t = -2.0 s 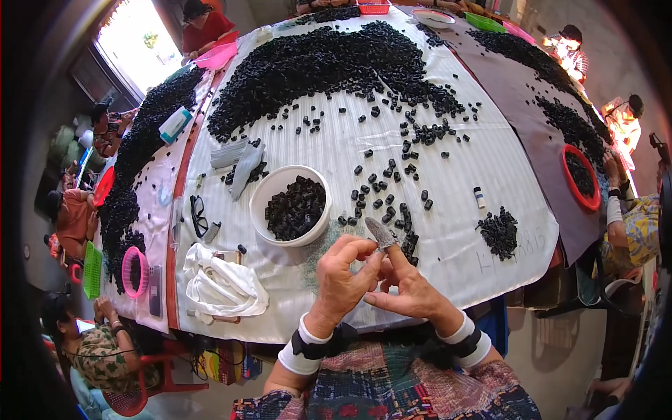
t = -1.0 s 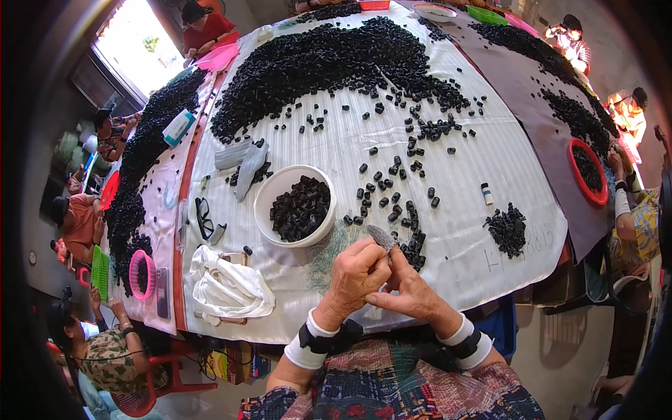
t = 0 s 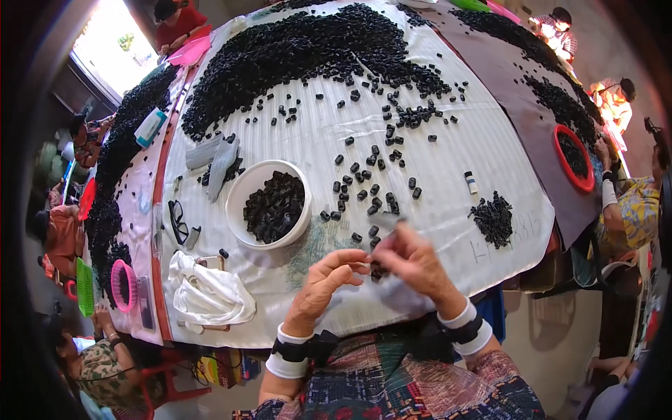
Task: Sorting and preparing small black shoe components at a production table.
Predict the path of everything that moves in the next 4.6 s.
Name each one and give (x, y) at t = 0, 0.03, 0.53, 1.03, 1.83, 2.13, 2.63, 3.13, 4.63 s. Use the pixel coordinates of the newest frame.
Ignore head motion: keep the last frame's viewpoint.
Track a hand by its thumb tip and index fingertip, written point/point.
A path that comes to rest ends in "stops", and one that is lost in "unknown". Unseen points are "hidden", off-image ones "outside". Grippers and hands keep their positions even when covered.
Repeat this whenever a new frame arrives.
left hand: (353, 267)/(363, 270) (350, 263)/(364, 260) (343, 272)/(353, 269) (347, 271)/(358, 264) (355, 282)/(364, 277) (350, 277)/(359, 271) (345, 277)/(345, 278) (348, 278)/(351, 272) (331, 270)/(332, 258)
right hand: (383, 258)/(377, 230) (393, 240)/(392, 214) (392, 214)/(386, 196) (381, 223)/(373, 207) (377, 222)/(371, 205) (371, 247)/(369, 234) (366, 274)/(364, 264) (373, 233)/(367, 216) (371, 265)/(366, 255)

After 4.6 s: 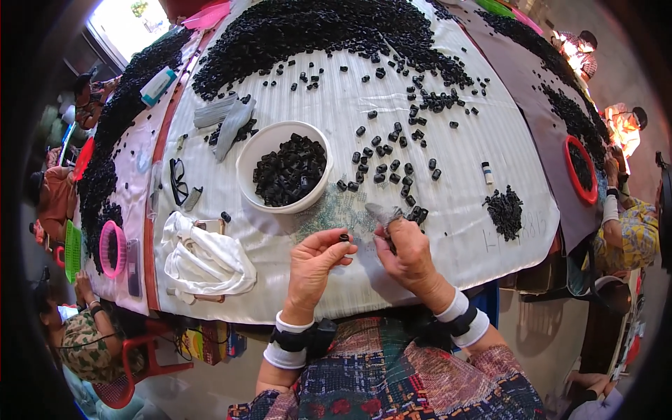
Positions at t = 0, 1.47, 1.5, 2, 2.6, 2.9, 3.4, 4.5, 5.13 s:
small black ring-shaped component: (344, 237) (373, 256) (374, 257) (375, 258) (368, 255) stops
bunch of black plastic caps: (414, 216) (414, 216) (414, 216) (394, 230) (396, 220) (392, 220) stops
left hand: (342, 243)/(343, 230) (371, 263)/(370, 253) (372, 264)/(371, 254) (373, 266)/(373, 256) (367, 261)/(366, 250) stops
right hand: (383, 241)/(381, 230) (431, 214)/(432, 198) (432, 213)/(433, 200) (412, 224)/(414, 219) (446, 210)/(446, 194) (416, 216)/(414, 202) (442, 202)/(441, 190) (444, 201)/(441, 188) (415, 188)/(416, 181)

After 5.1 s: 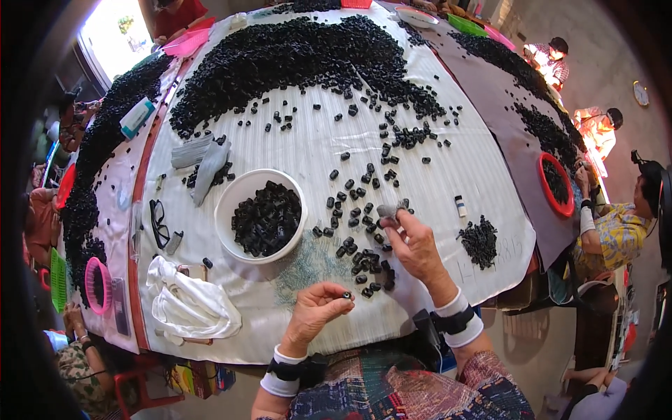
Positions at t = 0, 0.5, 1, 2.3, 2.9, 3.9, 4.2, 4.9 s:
left hand: (345, 302)/(345, 294) (351, 306)/(350, 298) (352, 306)/(352, 296) (343, 298)/(342, 288) (344, 299)/(344, 290) (345, 300)/(345, 290) (347, 299)/(347, 290) (360, 304)/(358, 294)
right hand: (390, 229)/(391, 222) (367, 196)/(361, 184) (342, 201)/(341, 190) (391, 300)/(390, 294) (377, 297)/(374, 290) (371, 294)/(368, 286) (373, 286)/(370, 276) (370, 294)/(368, 276)

